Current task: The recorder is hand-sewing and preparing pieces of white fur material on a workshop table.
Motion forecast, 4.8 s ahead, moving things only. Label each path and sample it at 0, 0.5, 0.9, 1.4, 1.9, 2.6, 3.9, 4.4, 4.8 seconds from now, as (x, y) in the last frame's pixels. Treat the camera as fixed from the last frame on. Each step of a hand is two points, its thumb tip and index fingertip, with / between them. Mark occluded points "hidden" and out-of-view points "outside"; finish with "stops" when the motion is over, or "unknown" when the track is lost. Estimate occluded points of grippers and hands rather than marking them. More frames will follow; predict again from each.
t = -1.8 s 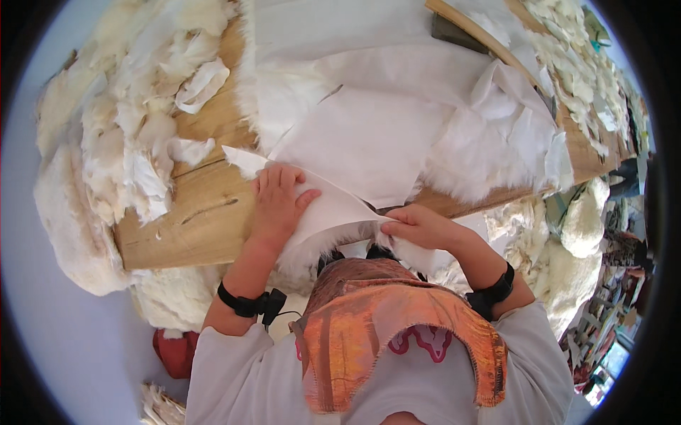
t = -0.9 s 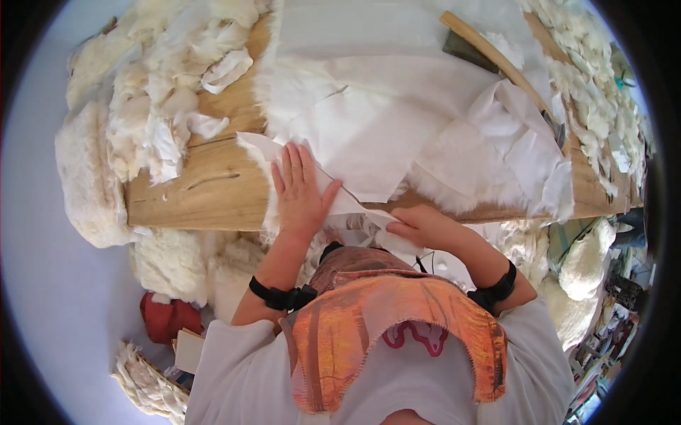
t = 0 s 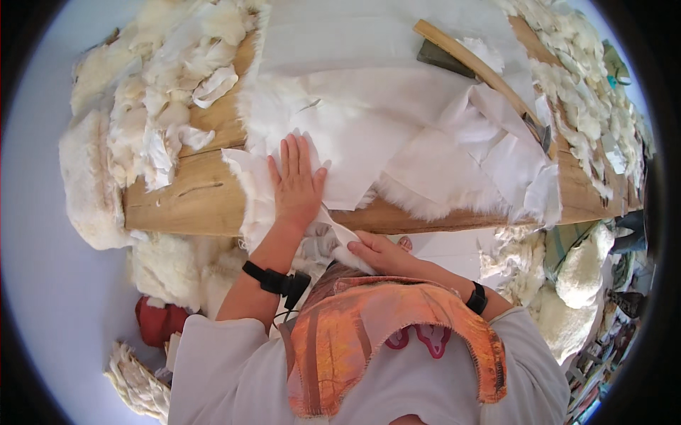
triangular white fur piece: (268, 197) (270, 202) (281, 208) (269, 206) (270, 196) stops
small white fur offcut: (347, 246) (382, 268) hidden hidden hidden hidden hidden hidden hidden
sewing needle with white thread: hidden hidden hidden hidden hidden hidden hidden (527, 208) (605, 207)
left hand: (321, 169)/(299, 139) (312, 169)/(292, 140) (272, 162)/(274, 143) (249, 179)/(249, 173) (285, 201)/(277, 159) (315, 209)/(308, 167) (413, 176)/(412, 137) (478, 205)/(478, 164) (291, 173)/(290, 188)
right hand: (348, 244)/(345, 250) (394, 270)/(387, 274) (416, 237)/(422, 233) (333, 218)/(340, 216) (332, 212)/(342, 218) (451, 203)/(448, 211) (619, 153)/(620, 149) (531, 229)/(530, 218) (609, 208)/(607, 200)

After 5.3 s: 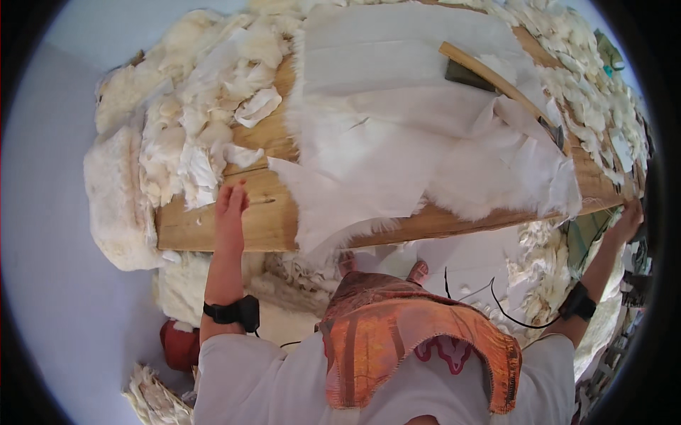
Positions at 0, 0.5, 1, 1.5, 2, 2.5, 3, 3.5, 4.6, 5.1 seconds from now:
triangular white fur piece: (325, 204) (319, 214) (316, 214) (322, 212) (319, 214) (324, 218) (330, 212) (326, 209) (322, 216) (328, 213)
sewing needle with white thread: (633, 205) (332, 184) (324, 174) (326, 169) (316, 173) (308, 146) (618, 147) (564, 116) (303, 165) (387, 122)
left hand: (237, 187)/(242, 184) (307, 181)/(311, 173) (313, 181)/(320, 170) (318, 175)/(319, 170) (316, 177)/(316, 172) (317, 170)/(318, 162) (319, 176)/(320, 170) (318, 177)/(319, 172) (318, 172)/(319, 163) (319, 175)/(319, 169)
right hand: (630, 198)/(630, 193) (334, 189)/(344, 191) (324, 186)/(328, 175) (333, 168)/(332, 165) (324, 181)/(323, 171) (309, 149)/(309, 145) (643, 162)/(640, 139) (545, 129)/(544, 120) (311, 180)/(305, 175) (395, 130)/(390, 123)

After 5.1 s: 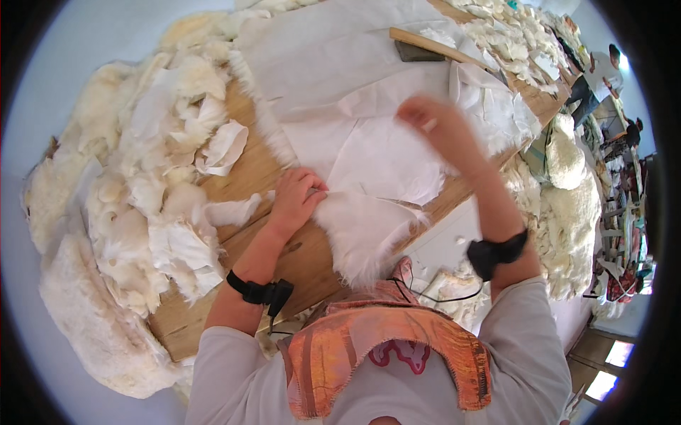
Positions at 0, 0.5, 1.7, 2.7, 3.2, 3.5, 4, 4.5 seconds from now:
sewing needle with white thread: (399, 115) (380, 139) (329, 188) (380, 147) (441, 318) (630, 291) (479, 77) (329, 186)
right hand: (411, 119)/(401, 115) (390, 141)/(390, 140) (339, 190)/(337, 185) (382, 152)/(379, 148) (459, 348)/(451, 351) unknown

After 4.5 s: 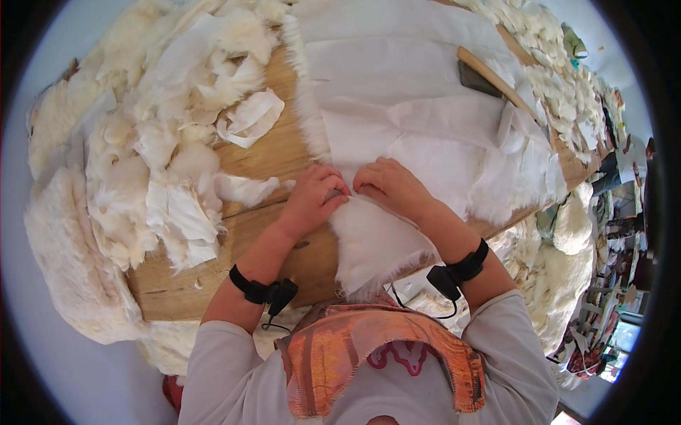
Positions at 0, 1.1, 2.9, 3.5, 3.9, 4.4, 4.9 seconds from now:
triangular white fur piece: (370, 234) (374, 233) (367, 233) (337, 228) (364, 235) (364, 235) (352, 233)
sewing needle with white thread: (353, 190) hidden hidden (617, 317) (569, 266) (584, 229) (416, 231)
left hand: (343, 201)/(342, 194) (346, 194)/(344, 188) (339, 194)/(345, 196) (312, 191)/(313, 194) (433, 252)/(446, 236) (276, 260)/(275, 272) (402, 233)/(410, 224)

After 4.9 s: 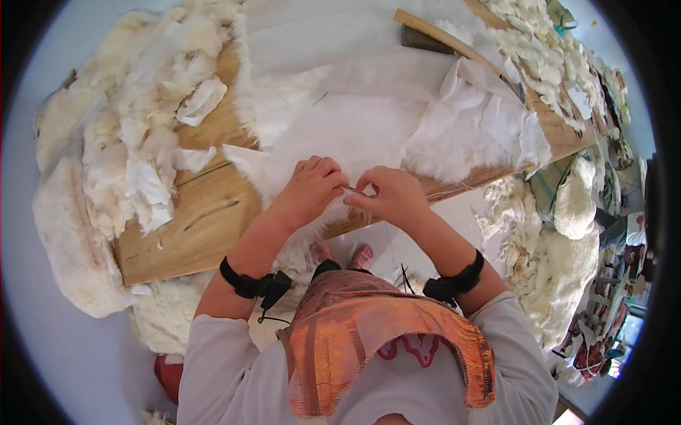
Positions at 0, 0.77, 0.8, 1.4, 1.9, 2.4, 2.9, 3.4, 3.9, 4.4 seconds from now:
triangular white fur piece: (293, 197) (299, 201) (299, 200) (304, 200) (300, 202) (306, 202) (309, 204) (306, 203) (311, 203) (310, 209)
sewing needle with white thread: (349, 190) (356, 189) (355, 189) (345, 174) (336, 174) (433, 195) (423, 315) (357, 260) (341, 230) (369, 174)
left hand: (337, 193)/(345, 184) (335, 186)/(339, 178) (335, 185)/(338, 178) (334, 180)/(334, 176) (337, 182)/(337, 176) (337, 184)/(336, 177) (338, 185)/(339, 174) (342, 188)/(344, 180) (350, 177)/(350, 172) (353, 193)/(353, 187)
right hand: (354, 196)/(365, 190) (358, 195)/(364, 182) (357, 194)/(363, 182) (350, 176)/(352, 171) (346, 197)/(341, 184) (471, 191)/(463, 177) (436, 323)/(435, 335) (364, 265)/(365, 260) (345, 238)/(347, 237) (373, 177)/(374, 180)

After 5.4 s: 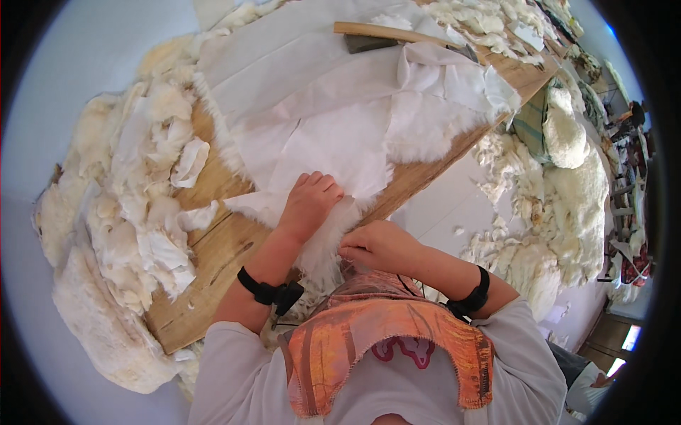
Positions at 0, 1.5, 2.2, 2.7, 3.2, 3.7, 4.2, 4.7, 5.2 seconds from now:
triangular white fur piece: (317, 234) (315, 230) (317, 230) (312, 231) (299, 221) (302, 212) stops
sewing needle with white thread: (340, 250) (346, 214) (338, 244) (346, 206) (352, 197) (413, 189) (537, 71) (529, 27) hidden
left hand: (339, 198)/(337, 197) (341, 210)/(343, 205) (339, 192)/(338, 191) (342, 208)/(343, 204) (348, 222)/(338, 181) (355, 239)/(354, 197) (335, 246)/(316, 212) (374, 243)/(331, 218) (322, 165)/(297, 145)
right hand: (343, 253)/(350, 253) (351, 217)/(349, 221) (343, 241)/(345, 242) (356, 208)/(364, 221) (353, 198)/(369, 195) (416, 192)/(424, 182) (537, 74)/(536, 76) (526, 29)/(526, 30) (467, 16)/(460, 10)

